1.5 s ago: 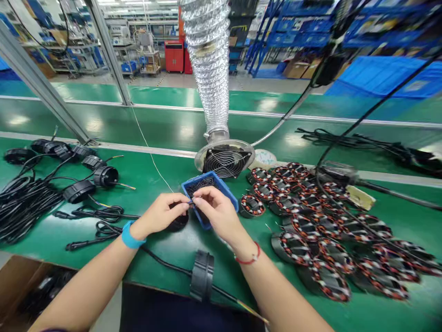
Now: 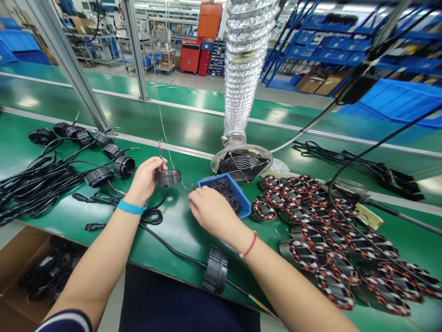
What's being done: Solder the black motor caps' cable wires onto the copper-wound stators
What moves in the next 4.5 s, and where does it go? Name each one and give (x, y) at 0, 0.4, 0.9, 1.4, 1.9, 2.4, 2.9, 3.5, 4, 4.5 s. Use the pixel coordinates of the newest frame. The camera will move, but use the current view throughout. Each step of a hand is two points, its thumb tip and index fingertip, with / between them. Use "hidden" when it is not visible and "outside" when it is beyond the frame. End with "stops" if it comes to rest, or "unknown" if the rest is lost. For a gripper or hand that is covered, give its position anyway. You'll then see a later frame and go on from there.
black motor cap with cable: (168, 177) (168, 179) (180, 185) (195, 191) stops
black motor cap with cable: (216, 270) (216, 270) (216, 270) (221, 256) (207, 215) (212, 230) stops
left hand: (163, 160)/(164, 162) (166, 163)/(168, 165) (202, 201)/(208, 202) (230, 250)/(229, 251) (224, 191)/(223, 196) (232, 202)/(225, 216) (234, 202)/(226, 214) (226, 201)/(222, 212) (227, 201)/(224, 210) (227, 198)/(223, 209)
right hand: (192, 203)/(190, 205) (187, 208)/(187, 212) (227, 199)/(219, 195) (220, 197)/(216, 199) (238, 188)/(235, 189) (247, 190)/(244, 191) (240, 193)/(238, 195) (239, 194)/(234, 196) (234, 195)/(232, 200) (234, 193)/(234, 200)

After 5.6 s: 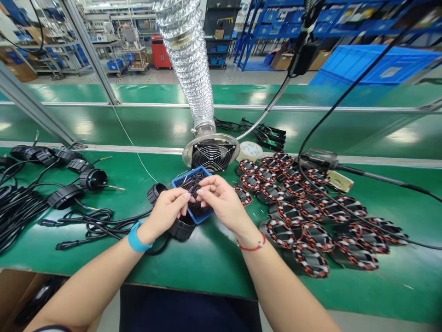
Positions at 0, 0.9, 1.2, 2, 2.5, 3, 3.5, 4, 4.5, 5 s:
black motor cap with cable: (182, 227) (180, 226) (181, 227) (180, 227) (180, 227) (180, 230) (188, 243) stops
black motor cap with cable: (65, 196) (65, 196) (65, 196) (65, 196) (65, 196) (65, 196) (65, 196) (64, 199) (62, 202) (80, 192)
left hand: (192, 193)/(192, 205) (190, 203)/(189, 214) (191, 204)/(190, 215) (186, 206)/(181, 210) (188, 207)/(184, 211) (193, 213)/(189, 216) (150, 206)/(160, 207) (76, 203)/(83, 203) (73, 182)/(82, 182) (108, 182)/(114, 180)
right hand: (196, 189)/(199, 187) (199, 198)/(197, 198) (196, 198)/(201, 203) (194, 190)/(197, 196) (192, 195)/(192, 187) (189, 207)/(192, 211) (193, 196)/(189, 189) (189, 189)/(188, 186) stops

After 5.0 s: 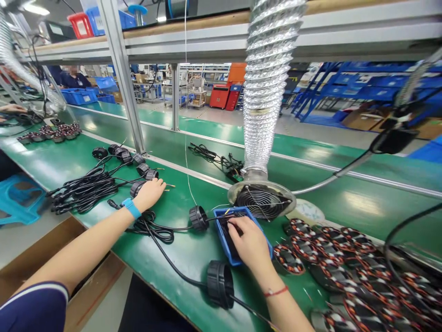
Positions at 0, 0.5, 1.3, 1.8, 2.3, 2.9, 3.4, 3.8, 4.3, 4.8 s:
black motor cap with cable: (138, 188) (141, 186) (138, 187) (137, 185) (135, 184) (133, 182) stops
left hand: (160, 188)/(163, 188) (166, 182)/(166, 182) (163, 180)/(167, 180) (166, 186)/(168, 187) (163, 177)/(165, 178) (155, 169)/(159, 173) (153, 169)/(155, 173) stops
right hand: (230, 223)/(226, 224) (233, 223)/(234, 228) (230, 222)/(229, 223) (233, 225)/(230, 227) (217, 198)/(220, 199) (158, 161)/(161, 157) (155, 162)/(159, 161) (155, 162)/(159, 162) (156, 163)/(159, 163) (153, 167)/(157, 168)

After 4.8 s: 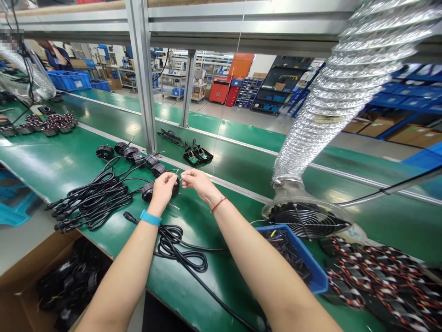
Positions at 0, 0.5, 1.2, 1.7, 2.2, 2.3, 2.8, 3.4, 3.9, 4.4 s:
left hand: (177, 177)/(177, 180) (179, 181)/(179, 185) (178, 178)/(177, 181) (179, 183)/(180, 188) (179, 185)/(179, 190) (179, 185)/(179, 190) (179, 185)/(179, 190) (182, 183)/(182, 188) (173, 182)/(178, 181) (176, 189)/(182, 190)
right hand: (177, 176)/(182, 177) (182, 170)/(187, 168) (179, 176)/(182, 171) (185, 178)/(186, 173) (185, 178)/(186, 172) (185, 178)/(186, 172) (187, 178)/(185, 173) (183, 182)/(181, 182) (177, 172)/(179, 173) (185, 195)/(186, 184)

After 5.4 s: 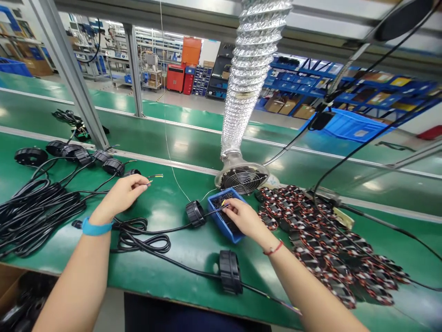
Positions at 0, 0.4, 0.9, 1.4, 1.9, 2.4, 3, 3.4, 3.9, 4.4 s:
left hand: (148, 187)/(150, 188) (154, 192)/(157, 194) (154, 187)/(157, 188) (146, 178)/(149, 180) (137, 173)/(140, 179) stops
right hand: (224, 208)/(221, 208) (227, 206)/(222, 207) (233, 191)/(231, 192) (169, 164)/(166, 167) (144, 163)/(144, 164) (143, 163)/(144, 163) (143, 170)/(144, 170) (143, 165)/(144, 166) (141, 166)/(145, 165) (143, 170)/(147, 170)

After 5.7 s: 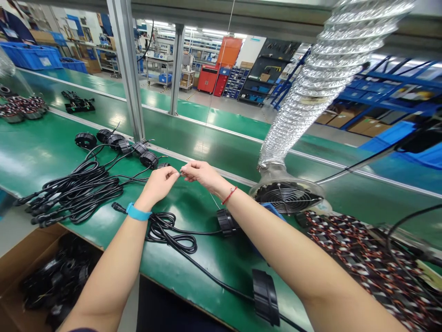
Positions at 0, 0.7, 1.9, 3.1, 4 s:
left hand: (178, 175)/(177, 181) (173, 185)/(172, 188) (178, 192)/(178, 196) (165, 157)/(162, 158) (174, 165)/(172, 169)
right hand: (179, 168)/(183, 172) (183, 182)/(183, 183) (182, 188)/(181, 186) (261, 227)/(255, 228) (274, 200)/(270, 203)

